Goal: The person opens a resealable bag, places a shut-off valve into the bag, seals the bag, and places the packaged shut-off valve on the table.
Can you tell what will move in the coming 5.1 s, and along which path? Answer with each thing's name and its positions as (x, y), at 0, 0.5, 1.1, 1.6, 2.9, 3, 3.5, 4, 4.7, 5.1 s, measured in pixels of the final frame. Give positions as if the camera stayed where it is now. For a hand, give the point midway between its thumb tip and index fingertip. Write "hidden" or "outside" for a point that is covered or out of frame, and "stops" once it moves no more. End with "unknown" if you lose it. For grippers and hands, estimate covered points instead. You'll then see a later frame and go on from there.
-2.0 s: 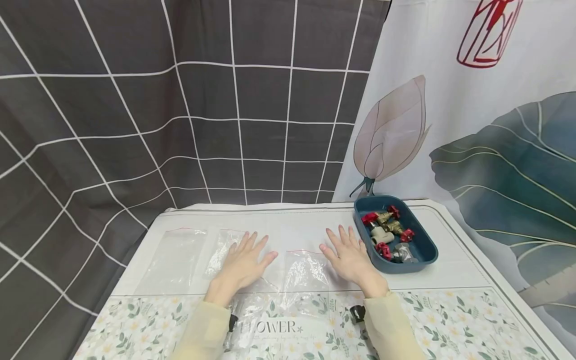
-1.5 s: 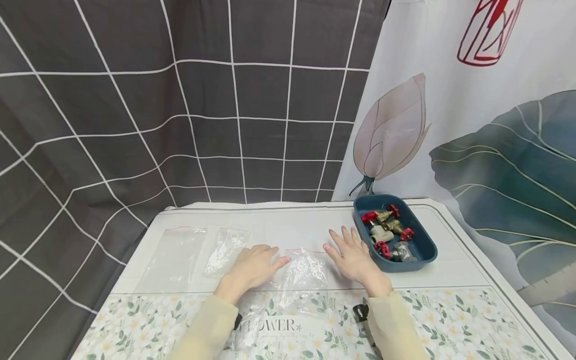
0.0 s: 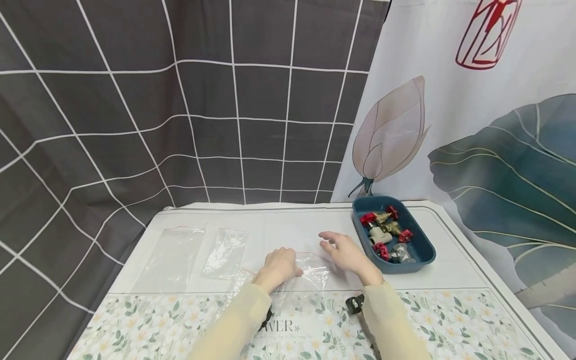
clear resealable plastic bag: (306, 273) (306, 266) (302, 255) (304, 247) (303, 253) (302, 253) (305, 250) (299, 246) (304, 249) (304, 248)
left hand: (302, 271) (305, 261) (300, 238) (293, 220) (285, 244) (284, 245) (291, 239) (289, 221) (299, 232) (297, 230)
right hand: (324, 240) (325, 240) (318, 235) (316, 228) (321, 227) (320, 228) (321, 228) (318, 229) (317, 230) (319, 222)

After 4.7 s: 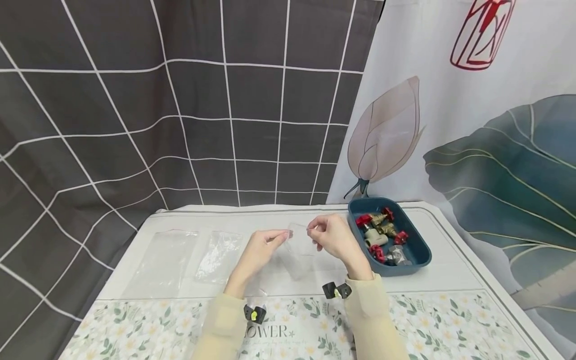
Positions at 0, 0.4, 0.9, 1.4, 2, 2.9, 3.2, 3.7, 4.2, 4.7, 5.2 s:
silver shut-off valve with red handwheel: (391, 255) (391, 255) (391, 255) (391, 255) (391, 255) (385, 255) (381, 252) (382, 249) (383, 239) (368, 220) (341, 215)
right hand: (311, 233) (314, 225) (349, 216) (379, 221) (405, 238) (399, 250) (398, 247) (396, 244) (399, 226) (386, 206) (359, 200)

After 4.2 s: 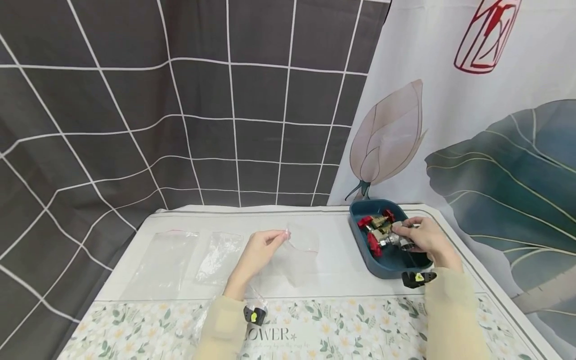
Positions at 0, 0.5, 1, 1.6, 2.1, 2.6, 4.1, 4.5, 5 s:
silver shut-off valve with red handwheel: (388, 241) (375, 222) (349, 217) (319, 224) (312, 226) (307, 232) (299, 240) (298, 242) (296, 245)
left hand: (291, 235) (291, 234) (293, 235) (294, 236) (295, 234) (296, 232) (296, 227) (299, 227) (302, 229)
right hand: (402, 228) (389, 208) (363, 201) (327, 208) (315, 216) (309, 221) (300, 238) (300, 237) (300, 233)

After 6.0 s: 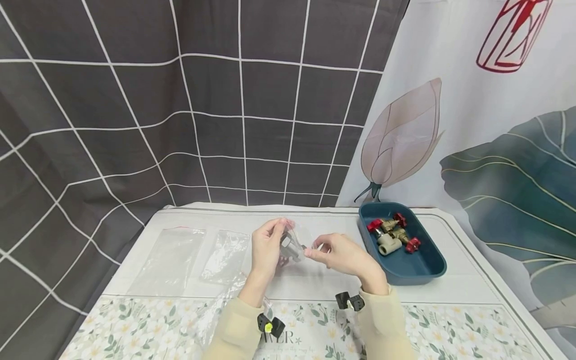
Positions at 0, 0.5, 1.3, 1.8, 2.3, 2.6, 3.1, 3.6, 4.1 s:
clear resealable plastic bag: (290, 252) (292, 253) (315, 255) (313, 261) stops
silver shut-off valve with red handwheel: (289, 251) (292, 252) (316, 255) (315, 261) stops
left hand: (291, 222) (290, 221) (299, 231) (301, 236) (299, 239) stops
right hand: (311, 255) (320, 253) (337, 239) (338, 245) (338, 246) (331, 244) (313, 239) (305, 244) (304, 243)

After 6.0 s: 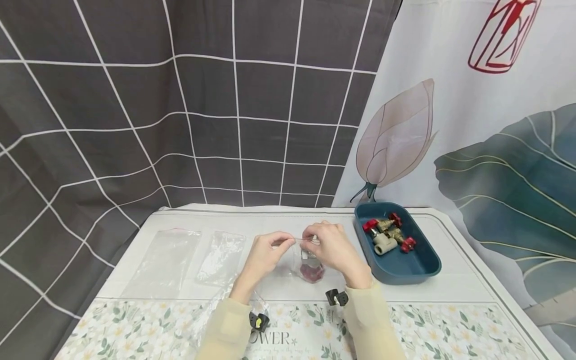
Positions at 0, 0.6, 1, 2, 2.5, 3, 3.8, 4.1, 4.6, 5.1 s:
right hand: (305, 245) (309, 247) (309, 246) (309, 246) (307, 245) (311, 246) (314, 246) (315, 247) (316, 249) (321, 249)

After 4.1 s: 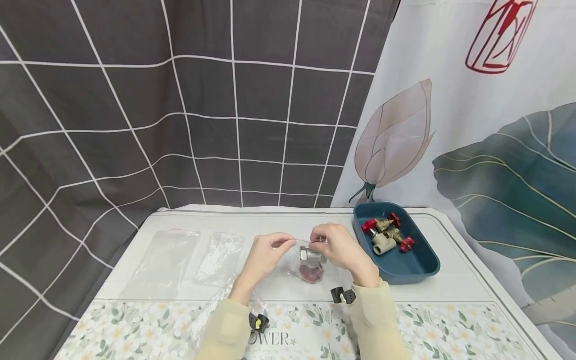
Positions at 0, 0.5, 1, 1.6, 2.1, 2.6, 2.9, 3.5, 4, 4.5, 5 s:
right hand: (314, 248) (315, 249) (321, 250) (324, 251) (324, 249) (329, 251) (330, 251) (334, 251) (339, 256) stops

